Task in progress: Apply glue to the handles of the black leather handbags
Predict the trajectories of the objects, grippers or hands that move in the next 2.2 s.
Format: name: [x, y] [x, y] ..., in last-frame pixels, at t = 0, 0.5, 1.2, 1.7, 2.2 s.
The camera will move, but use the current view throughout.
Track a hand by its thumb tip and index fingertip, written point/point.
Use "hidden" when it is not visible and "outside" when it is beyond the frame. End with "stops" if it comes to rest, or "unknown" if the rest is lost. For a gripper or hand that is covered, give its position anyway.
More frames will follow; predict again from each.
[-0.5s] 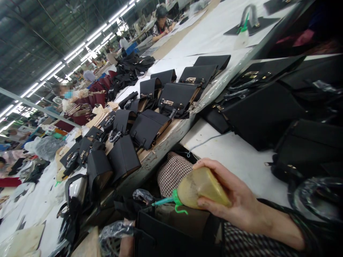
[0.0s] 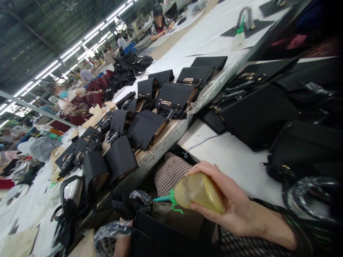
yellow glue bottle with green nozzle: [195, 192] [205, 169] [190, 166] [192, 166] [194, 168]
right hand: [192, 205]/[190, 174] [202, 173]/[201, 157] [186, 177]/[185, 158] [188, 175]/[187, 157] [189, 178]/[188, 160]

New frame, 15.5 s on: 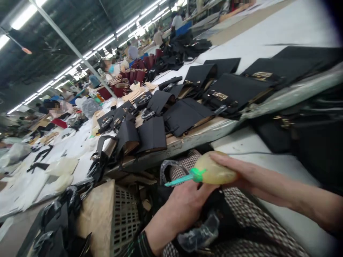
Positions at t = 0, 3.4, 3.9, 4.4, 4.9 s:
yellow glue bottle with green nozzle: [213, 170] [275, 181] [253, 174] [252, 188] [259, 200]
black leather handbag with plastic-wrapped handles: [206, 218] [192, 210] [192, 204] [194, 208] [194, 210]
left hand: [203, 198]/[219, 184] [178, 178]/[177, 173] [188, 174]/[188, 170] [190, 174]/[189, 170] [191, 176]/[189, 171]
right hand: [211, 158]/[201, 165] [269, 186]/[273, 164] [243, 183]/[246, 160] [245, 197]/[239, 172] [250, 210]/[245, 185]

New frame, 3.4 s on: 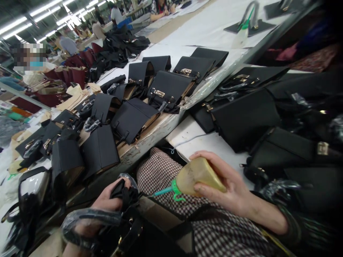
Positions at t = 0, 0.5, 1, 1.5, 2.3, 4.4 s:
yellow glue bottle with green nozzle: [196, 178] [186, 170] [188, 183] [196, 189] [185, 177] [186, 165]
black leather handbag with plastic-wrapped handles: [146, 232] [150, 218] [151, 224] [151, 227] [150, 228] hidden
left hand: [129, 199]/[127, 192] [143, 184]/[143, 179] [144, 184]/[143, 179] [145, 187]/[144, 181] [144, 189]/[142, 186] unknown
right hand: [193, 185]/[193, 160] [180, 183]/[180, 158] [185, 195]/[177, 171] [191, 203]/[185, 180] [180, 192]/[178, 165] [181, 169]/[183, 157]

